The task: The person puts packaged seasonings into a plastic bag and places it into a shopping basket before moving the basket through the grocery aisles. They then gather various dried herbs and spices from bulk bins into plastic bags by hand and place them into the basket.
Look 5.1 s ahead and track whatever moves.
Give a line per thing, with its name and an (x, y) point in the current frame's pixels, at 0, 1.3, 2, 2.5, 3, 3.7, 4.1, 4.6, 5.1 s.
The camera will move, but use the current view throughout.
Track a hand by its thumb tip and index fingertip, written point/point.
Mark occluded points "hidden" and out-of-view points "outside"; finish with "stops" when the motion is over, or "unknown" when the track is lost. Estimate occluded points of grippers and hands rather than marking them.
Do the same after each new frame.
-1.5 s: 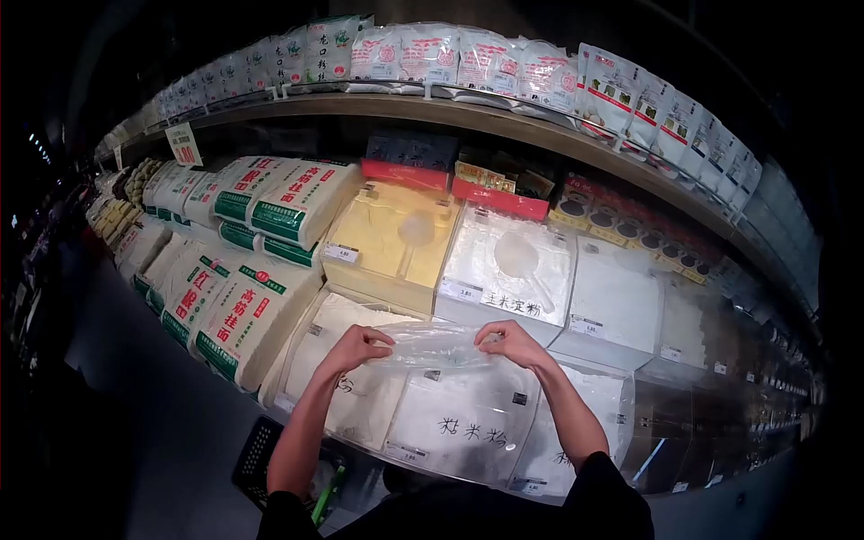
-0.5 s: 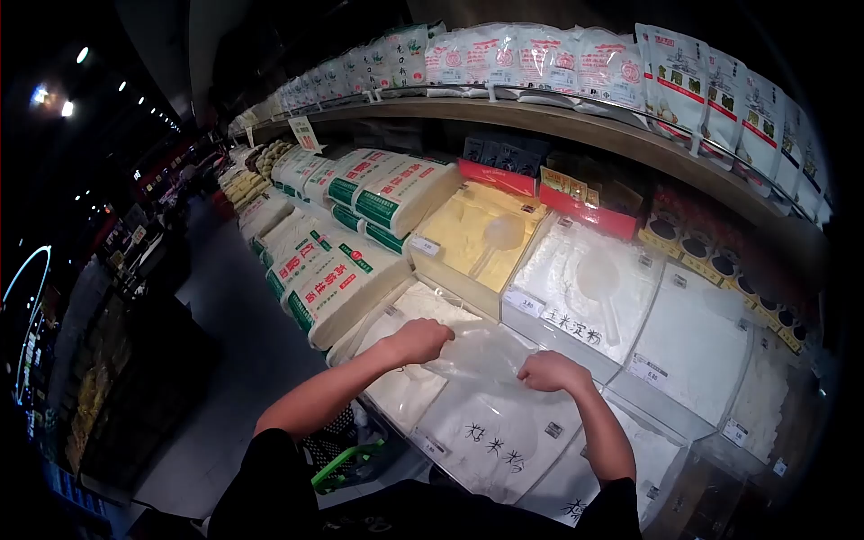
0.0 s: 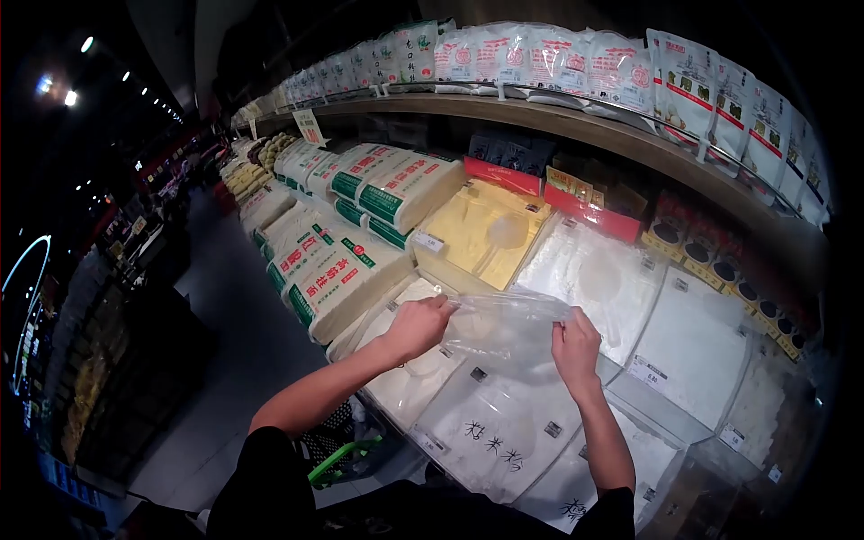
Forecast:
clear plastic bag for seasoning packets: (502, 331) (501, 326) (504, 330) (504, 346) (492, 352) (489, 338) stops
bunch of yellow seasoning packets: hidden (563, 178) (555, 174) (511, 295) (494, 348) (495, 335) stops
left hand: (437, 321)/(451, 311) (470, 313)/(479, 312) (477, 311)/(487, 311) (475, 330)/(488, 322) (462, 345)/(478, 325) (450, 333)/(456, 313) (449, 342)/(456, 323) stops
right hand: (557, 326)/(558, 319) (568, 186)/(577, 177) (571, 168)/(576, 167) (527, 296)/(527, 292) (514, 339)/(516, 338) (531, 264)/(538, 256) (583, 202)/(593, 183) (596, 198)/(602, 185) (588, 213)/(600, 214)

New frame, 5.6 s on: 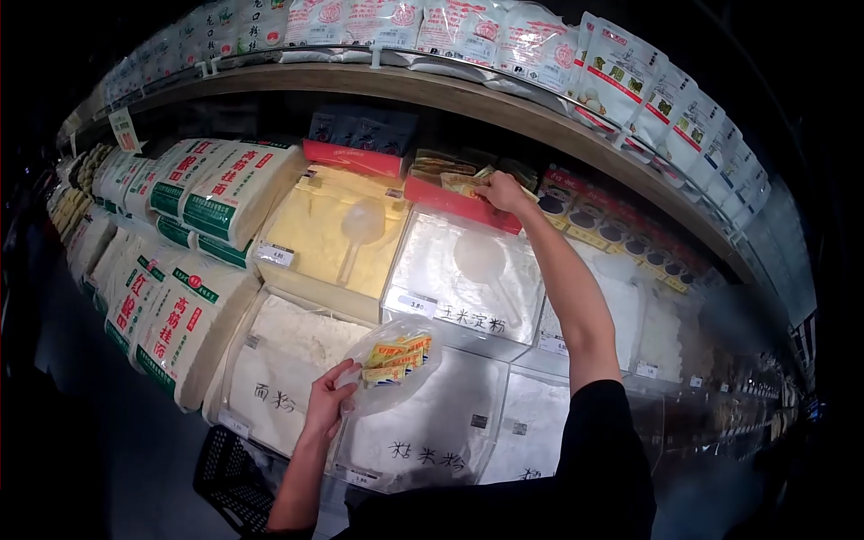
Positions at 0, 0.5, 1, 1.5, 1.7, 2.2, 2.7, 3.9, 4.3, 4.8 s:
clear plastic bag for seasoning packets: (394, 362) (395, 355) (388, 350) (370, 354) (389, 342) (384, 373) (236, 447) (244, 463) (252, 459) (252, 459)
bunch of yellow seasoning packets: (397, 358) (394, 356) (376, 337) (370, 340) (391, 339) hidden hidden hidden hidden hidden
bunch of yellow seasoning packets: (468, 182) (475, 175) (383, 365) (365, 384) (379, 379) hidden hidden hidden hidden hidden
black shopping basket with green handle: (239, 479) (239, 479) (239, 479) (239, 479) (239, 479) (239, 479) (239, 479) (226, 487) (232, 482) (218, 478)
left hand: (355, 388)/(351, 362) (351, 375)/(349, 347) (350, 364)/(346, 331) (316, 343)/(318, 329) (353, 363)/(344, 327) (333, 378)/(343, 369) (203, 484)/(201, 475) outside/(274, 532) outside/(271, 531) outside/(268, 535)
right hand: (475, 191)/(481, 188) (499, 170)/(497, 168) (393, 352)/(392, 348) (413, 369)/(408, 350) (436, 347)/(431, 319) (426, 370)/(429, 356) (208, 487)/(183, 468) (240, 473)/(233, 463) (272, 499)/(269, 498) (259, 491)/(255, 490)

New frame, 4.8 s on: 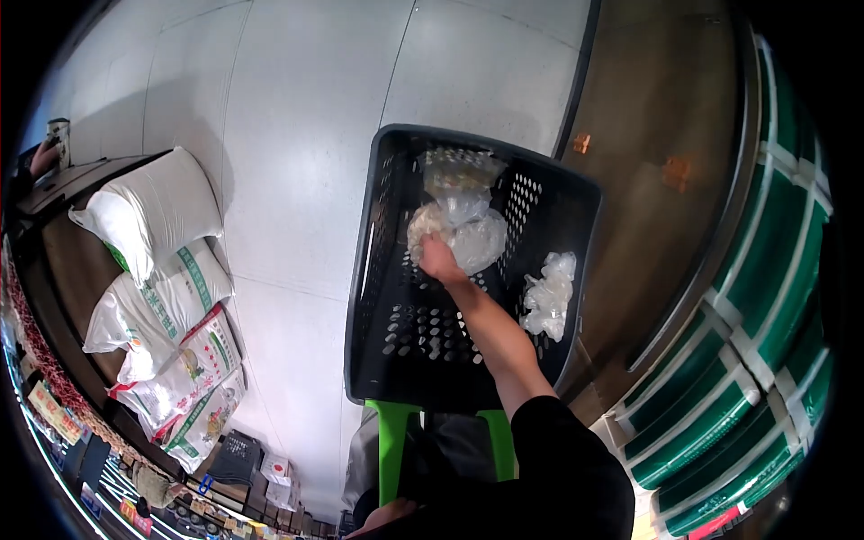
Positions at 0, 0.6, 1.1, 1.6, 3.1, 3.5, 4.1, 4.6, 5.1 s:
black shopping basket with green handle: (467, 270) (553, 101) outside hidden hidden hidden hidden hidden hidden
plastic bag of pale dried herb slices: (428, 228) outside stops
left hand: (411, 516)/(426, 497) (486, 448)/(521, 421) outside unknown
right hand: (424, 255)/(422, 241) (498, 270)/(500, 260) (711, 52)/(717, 51) unknown

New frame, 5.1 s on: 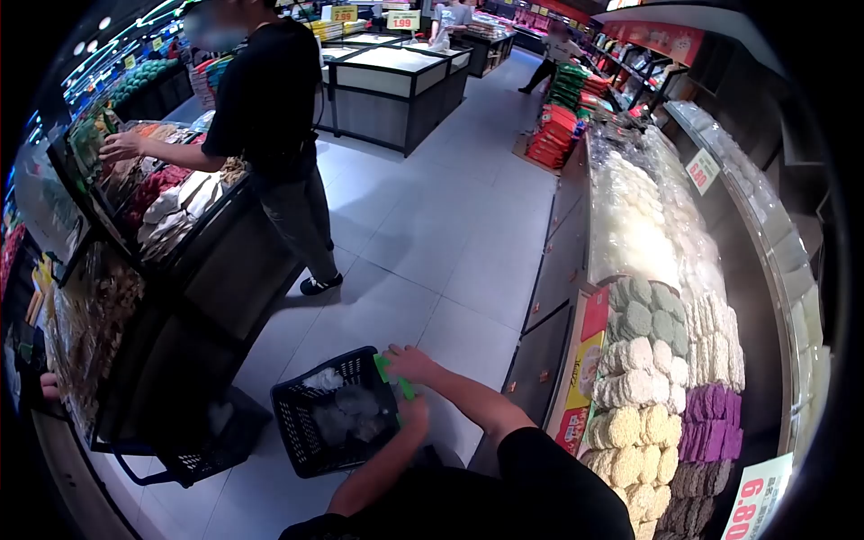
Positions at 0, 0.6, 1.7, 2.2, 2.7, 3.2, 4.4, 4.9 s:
black shopping basket with green handle: (337, 412) (275, 466) outside outside outside outside hidden hidden
left hand: (421, 393)/(414, 394) (319, 419)/(319, 422) outside outside outside outside unknown
right hand: (400, 372)/(392, 368) (294, 413)/(284, 413) outside outside outside outside unknown

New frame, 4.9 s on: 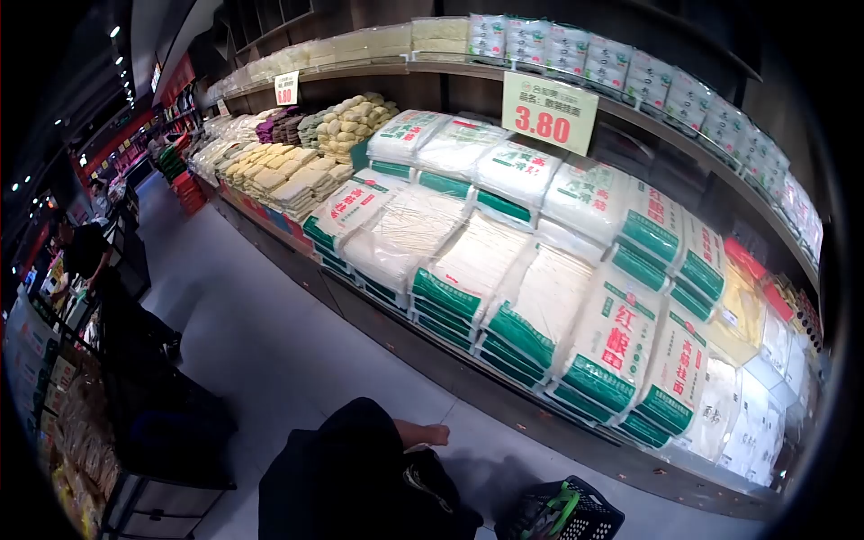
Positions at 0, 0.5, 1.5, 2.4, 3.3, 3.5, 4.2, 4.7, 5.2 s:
black shopping basket with green handle: (563, 514) outside outside hidden hidden hidden hidden hidden (740, 531)
plastic bag of pale dried herb slices: outside outside outside outside outside outside outside (704, 535) (699, 536)
left hand: (442, 446)/(439, 442) (511, 513)/(509, 508) outside unknown
right hand: (538, 528)/(559, 526) outside outside unknown

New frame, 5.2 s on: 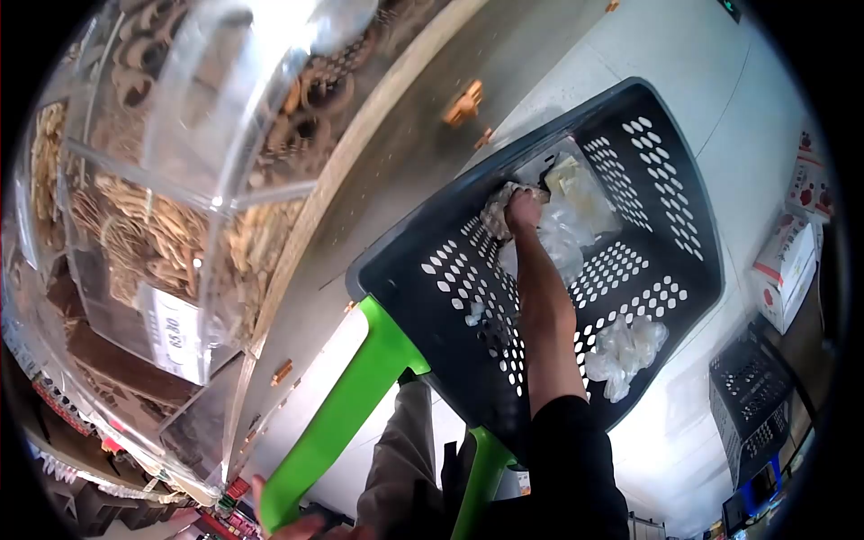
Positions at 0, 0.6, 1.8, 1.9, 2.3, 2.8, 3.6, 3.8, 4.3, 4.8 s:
black shopping basket with green handle: (547, 270) (544, 313) hidden hidden hidden hidden hidden hidden hidden hidden
plastic bag of pale dried herb slices: (509, 209) (599, 301) hidden hidden (21, 291) hidden hidden hidden (29, 281) (34, 314)
left hand: outside/(372, 533) outside unknown
right hand: (513, 202)/(516, 196) (580, 347)/(589, 335) unknown

